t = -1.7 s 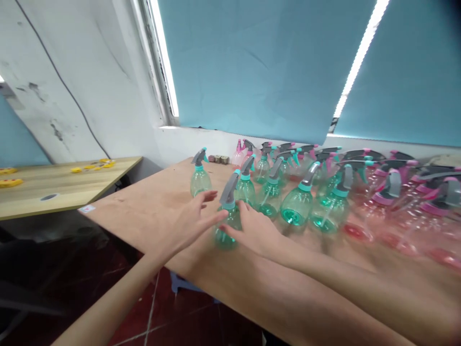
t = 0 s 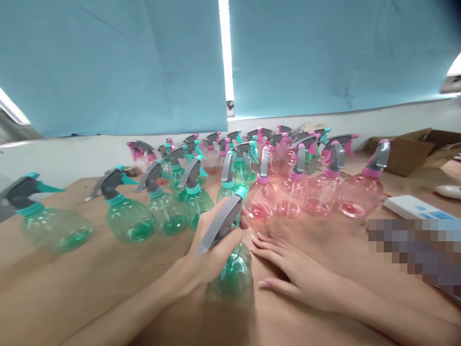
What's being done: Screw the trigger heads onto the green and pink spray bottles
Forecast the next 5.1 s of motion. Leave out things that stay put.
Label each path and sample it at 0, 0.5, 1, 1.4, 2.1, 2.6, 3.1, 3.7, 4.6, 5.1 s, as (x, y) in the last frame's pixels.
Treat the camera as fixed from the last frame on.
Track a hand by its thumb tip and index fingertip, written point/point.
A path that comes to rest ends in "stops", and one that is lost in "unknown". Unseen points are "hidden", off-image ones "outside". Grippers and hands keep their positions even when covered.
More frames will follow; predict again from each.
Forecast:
left hand: (239, 232)/(245, 227) (244, 229)/(251, 215) (249, 233)/(257, 202) (247, 239)/(258, 210) (248, 235)/(251, 212) (247, 236)/(246, 221) unknown

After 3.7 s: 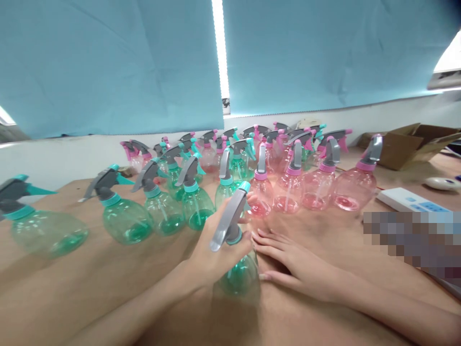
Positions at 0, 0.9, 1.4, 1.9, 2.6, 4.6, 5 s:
left hand: (253, 233)/(253, 210) (249, 231)/(253, 203) (250, 233)/(246, 223) unknown

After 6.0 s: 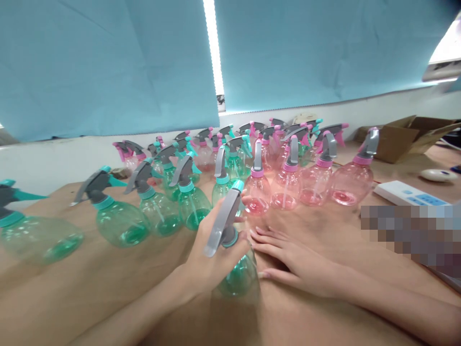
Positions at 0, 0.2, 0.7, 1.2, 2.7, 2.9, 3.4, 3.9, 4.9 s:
green spray bottle with grey trigger head: (233, 250) (233, 250) (232, 252) (231, 252) (201, 270) (161, 282) (22, 300) (68, 248) (77, 226)
green spray bottle with grey trigger head: (118, 215) (118, 215) (118, 215) (118, 215) (118, 215) (118, 215) (118, 215) (118, 215) (113, 237)
left hand: (247, 231)/(252, 198) (249, 232)/(249, 197) (242, 234)/(232, 229) (244, 233)/(245, 220) (221, 249)/(211, 223) (160, 270)/(163, 257) (29, 280)/(36, 268) (67, 237)/(70, 226) (52, 245)/(42, 224)
right hand: (260, 279)/(248, 243) (261, 279)/(248, 243) (261, 280)/(248, 244) (261, 278)/(248, 243) (199, 297)/(205, 242) (157, 311)/(168, 249) (88, 260)/(102, 220) (96, 241)/(112, 203) (91, 234)/(100, 222)

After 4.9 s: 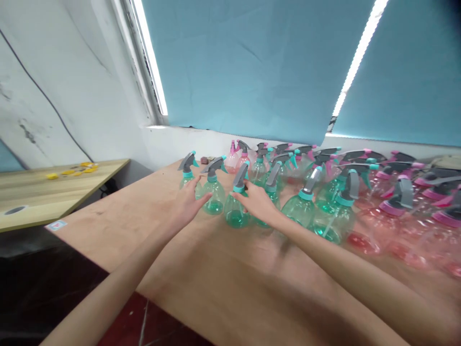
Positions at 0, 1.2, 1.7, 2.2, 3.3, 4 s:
green spray bottle with grey trigger head: (237, 202) (366, 288) (374, 271) (377, 267) stops
left hand: (211, 191)/(202, 176) (391, 261)/(404, 244) (401, 249)/(404, 244) (409, 253)/(410, 245) (406, 247)/(412, 245) (408, 246)/(416, 240)
right hand: (233, 194)/(234, 188) (391, 311)/(364, 277) (385, 310)/(355, 261) (389, 308)/(359, 262) (390, 307)/(362, 260) unknown

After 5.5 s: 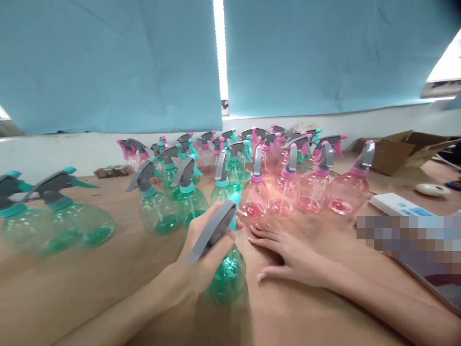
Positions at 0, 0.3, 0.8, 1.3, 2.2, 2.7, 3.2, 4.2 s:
left hand: (232, 230)/(238, 223) (233, 230)/(241, 221) (232, 226)/(240, 205) (234, 224)/(240, 205) (234, 223)/(240, 205) (233, 224)/(241, 202) (233, 228)/(242, 206) (233, 233)/(240, 218)
right hand: (260, 283)/(249, 239) (260, 283)/(248, 239) (259, 273)/(248, 240) (259, 272)/(249, 240) unknown

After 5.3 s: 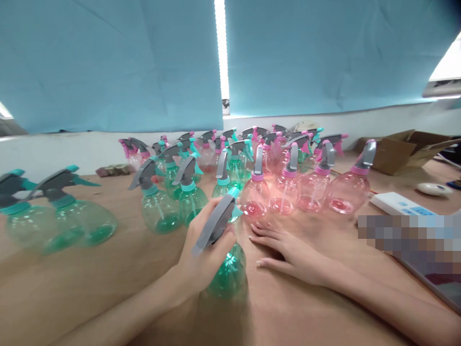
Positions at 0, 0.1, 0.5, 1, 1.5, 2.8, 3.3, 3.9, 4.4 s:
left hand: (233, 227)/(235, 218) (234, 227)/(235, 220) (232, 227)/(229, 228) (232, 227)/(234, 224) stops

